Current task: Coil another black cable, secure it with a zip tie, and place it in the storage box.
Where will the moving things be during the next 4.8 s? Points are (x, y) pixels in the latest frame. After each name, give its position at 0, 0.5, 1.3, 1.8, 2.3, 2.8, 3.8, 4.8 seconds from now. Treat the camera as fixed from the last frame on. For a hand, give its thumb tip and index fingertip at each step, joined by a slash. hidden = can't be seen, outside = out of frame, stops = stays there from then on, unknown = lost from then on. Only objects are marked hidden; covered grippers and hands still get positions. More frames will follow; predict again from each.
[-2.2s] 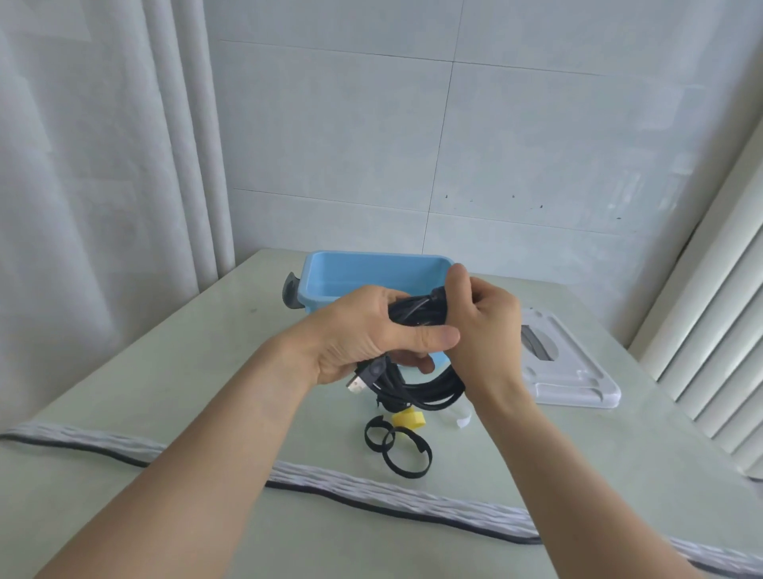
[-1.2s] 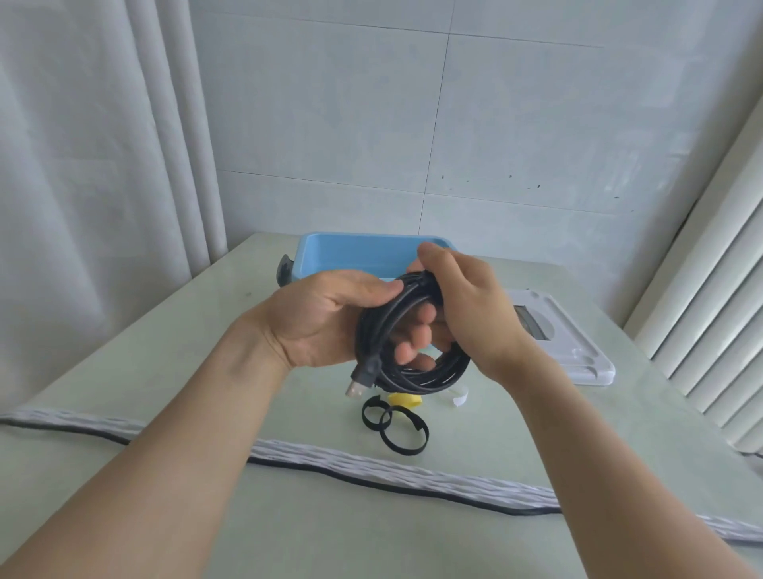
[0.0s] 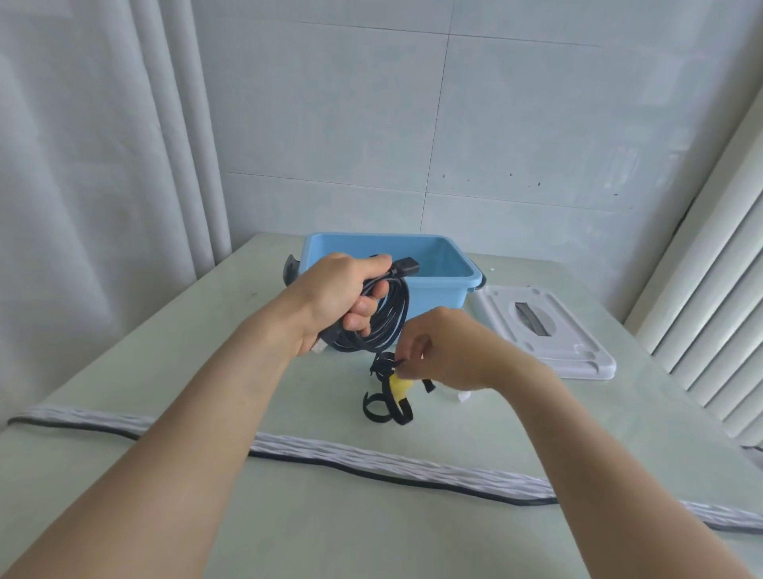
coiled black USB cable: (372, 310) (393, 301) (370, 293) (366, 287) (377, 259) (382, 268) (397, 281) (404, 309)
large black cable tie loop: (401, 396) (438, 296) (441, 374) (433, 390) (425, 407) stops
small black cable tie loop: (377, 407) (377, 407) (377, 407) (386, 350) (395, 290) (440, 261) (448, 255) (420, 257)
yellow cable tie: (401, 386) (398, 386) (398, 386) (394, 339) (390, 290) (328, 386) stops
left hand: (389, 257)/(380, 294) (423, 238)/(395, 295) (376, 224)/(368, 279) (357, 235)/(357, 271) (377, 214)/(375, 273) (406, 251)/(404, 284) (428, 281)/(425, 282) (409, 260)/(399, 302)
right hand: (397, 371)/(402, 364) (419, 273)/(412, 276) (441, 353)/(441, 359) (356, 425)/(379, 416) (412, 275)/(410, 294) (409, 283)/(439, 277) (411, 277)/(422, 281) (403, 268)/(415, 281)

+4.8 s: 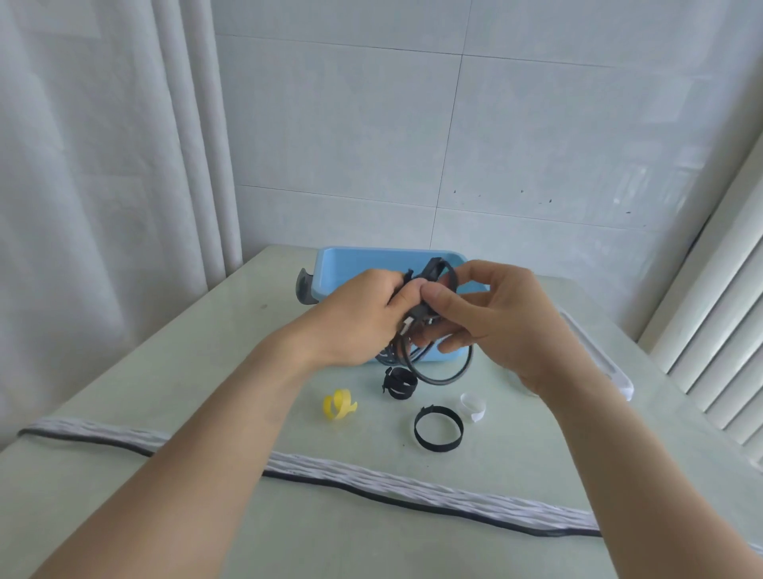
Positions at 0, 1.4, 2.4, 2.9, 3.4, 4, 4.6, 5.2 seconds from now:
coiled black USB cable: (420, 328) (438, 351) (442, 366) (435, 383) (460, 365) (461, 398) (455, 375) (451, 345)
small black cable tie loop: (439, 277) (472, 284) (464, 300) (467, 323) (474, 309) (483, 344) (463, 325) (444, 296)
left hand: (425, 278)/(415, 320) (447, 321)/(433, 342) (453, 319)/(445, 320) (458, 353)/(449, 341) (463, 324)/(455, 314) (479, 363)/(469, 346) (458, 343)/(452, 319) (418, 295)/(441, 273)
right hand: (420, 287)/(431, 300) (444, 291)/(462, 298) (449, 284)/(446, 296) (461, 300)/(454, 326) (520, 236)/(469, 292) (481, 325)/(486, 317) (467, 297)/(464, 298) (448, 325)/(430, 312)

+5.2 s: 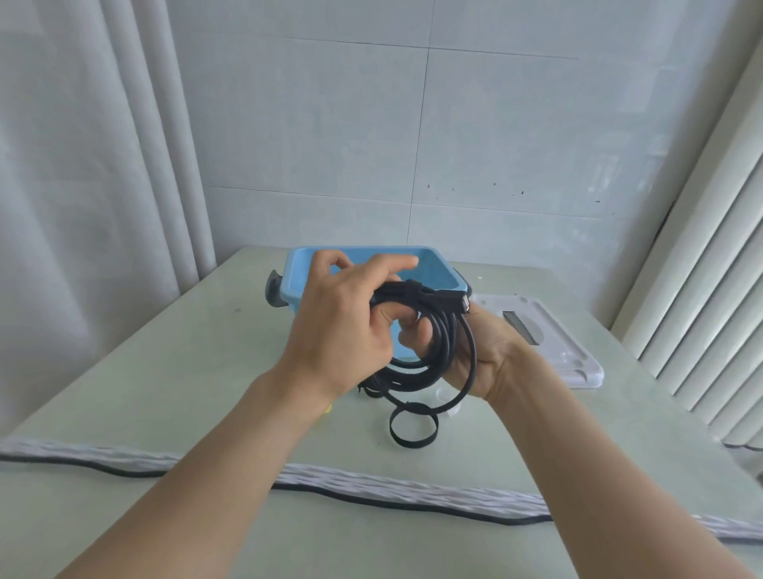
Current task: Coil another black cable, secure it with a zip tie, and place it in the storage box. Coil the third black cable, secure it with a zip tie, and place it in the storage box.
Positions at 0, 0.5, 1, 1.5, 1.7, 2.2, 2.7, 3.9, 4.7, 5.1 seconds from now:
coiled black USB cable: (417, 341) (397, 353) (380, 363) (398, 361) (415, 355) (437, 352) (431, 349) (359, 258) (334, 284) (334, 284)
long black USB cable: (360, 500) (360, 500) (360, 500) (360, 500) (360, 500) (360, 500) (360, 500) (360, 500) (360, 500) (378, 486)
small black cable tie loop: (411, 293) (402, 310) hidden hidden hidden hidden hidden hidden hidden hidden
left hand: (384, 293)/(405, 269) (387, 318)/(388, 321) (385, 328)/(379, 329) (407, 327)/(394, 322) (413, 313)/(403, 314) (415, 299)/(403, 343) (419, 292)/(418, 327) (360, 260)/(349, 271) (384, 347)/(358, 382) (379, 446)/(353, 478)
right hand: (411, 322)/(395, 309) (424, 269)/(409, 302) (375, 349)/(388, 339) (392, 334)/(411, 315) (410, 318)/(426, 300) (423, 311)/(414, 287) (417, 299)/(409, 255) (468, 252)/(465, 225) (419, 405)/(431, 403) (382, 504)/(401, 502)

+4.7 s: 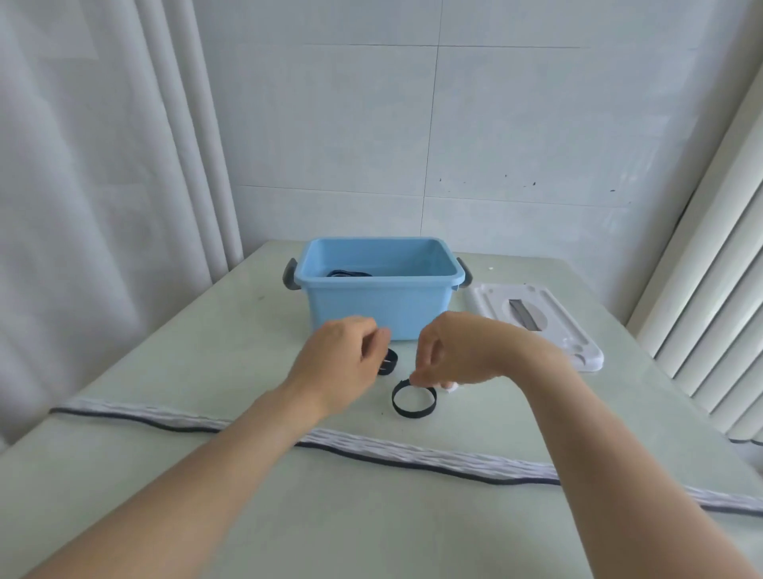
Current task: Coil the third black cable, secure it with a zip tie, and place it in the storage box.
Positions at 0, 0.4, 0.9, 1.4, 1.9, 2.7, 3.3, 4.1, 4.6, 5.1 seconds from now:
long black USB cable: (376, 461) (377, 453) (393, 441) (332, 468) (324, 479) (491, 517) outside outside outside outside
left hand: (383, 326)/(359, 356) (375, 411)/(352, 436) (357, 462)/(350, 445) (114, 459)/(108, 460) (66, 537)/outside outside outside outside outside outside
right hand: (413, 378)/(425, 377) (379, 463)/(394, 459) (420, 454)/(423, 454) (499, 507)/(528, 525) (507, 536)/(537, 554) outside/(620, 510) outside outside outside outside

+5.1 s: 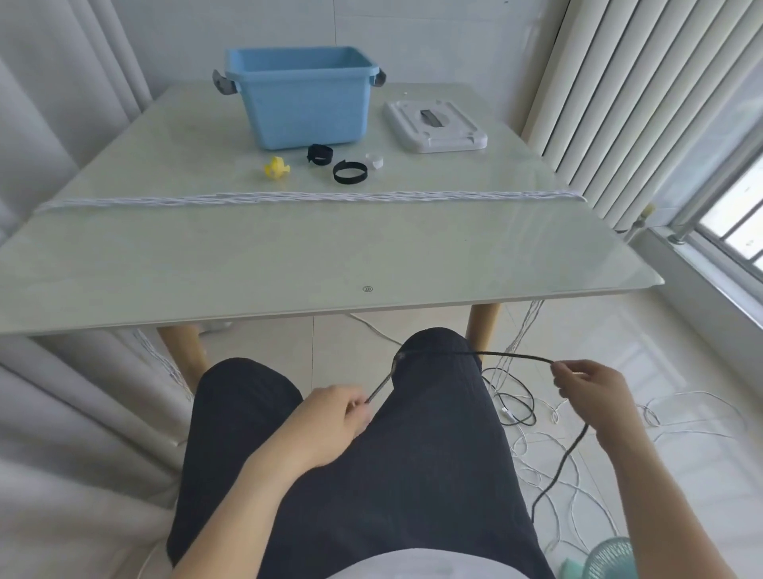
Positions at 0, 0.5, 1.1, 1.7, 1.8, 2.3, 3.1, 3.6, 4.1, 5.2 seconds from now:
long black USB cable: (465, 352) (379, 342) (360, 402) (382, 400) (384, 404) (384, 392) (342, 395) (380, 383) (383, 394) (316, 366)
left hand: (366, 406)/(358, 429) (340, 345)/(349, 368) (340, 346)/(347, 345) (388, 377)/(391, 410) (386, 369)/(385, 399) (373, 363)/(377, 375) (323, 358)/(320, 349) (377, 351)/(384, 401) (372, 349)/(369, 389) (252, 355)/(259, 359)
right hand: (553, 366)/(551, 370) (431, 375)/(426, 395) (410, 443)/(400, 454) (392, 374)/(391, 403) (396, 365)/(407, 410) (387, 336)/(391, 379) (399, 426)/(404, 446) (386, 376)/(392, 384) (381, 347)/(404, 384) (390, 392)/(381, 390)

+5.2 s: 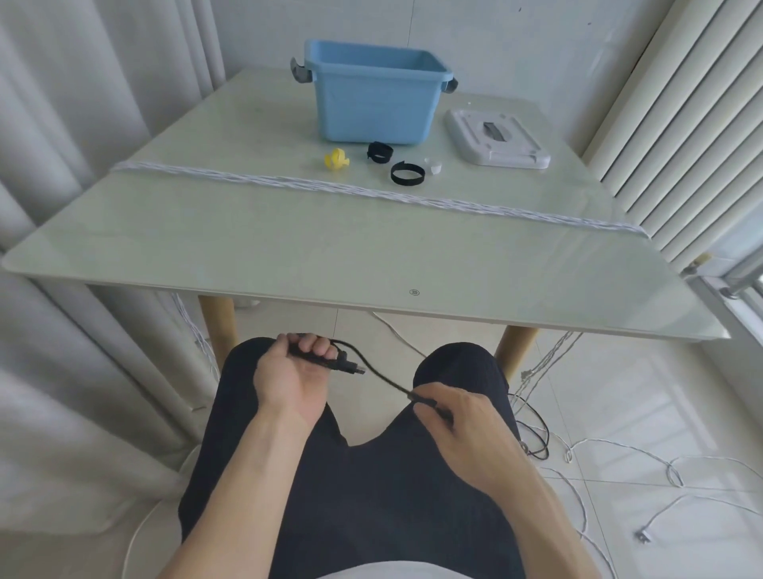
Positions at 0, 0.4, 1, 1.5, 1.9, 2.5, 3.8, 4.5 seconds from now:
long black USB cable: (348, 361) (364, 399) (414, 393) (399, 374) (407, 382) (403, 378) (330, 351) (334, 374)
left hand: (286, 338)/(294, 343) (361, 340)/(377, 352) (416, 366)/(396, 404) (371, 337)/(370, 369) (380, 346)/(380, 375) (377, 344)/(376, 372) (293, 344)/(306, 353) (277, 339)/(292, 349)
right hand: (419, 400)/(409, 396) (393, 423)/(420, 454) (404, 390)/(429, 357) (430, 365)/(409, 378) (441, 358)/(420, 384) (439, 354)/(428, 391) (419, 387)/(402, 393) (408, 429)/(402, 427)

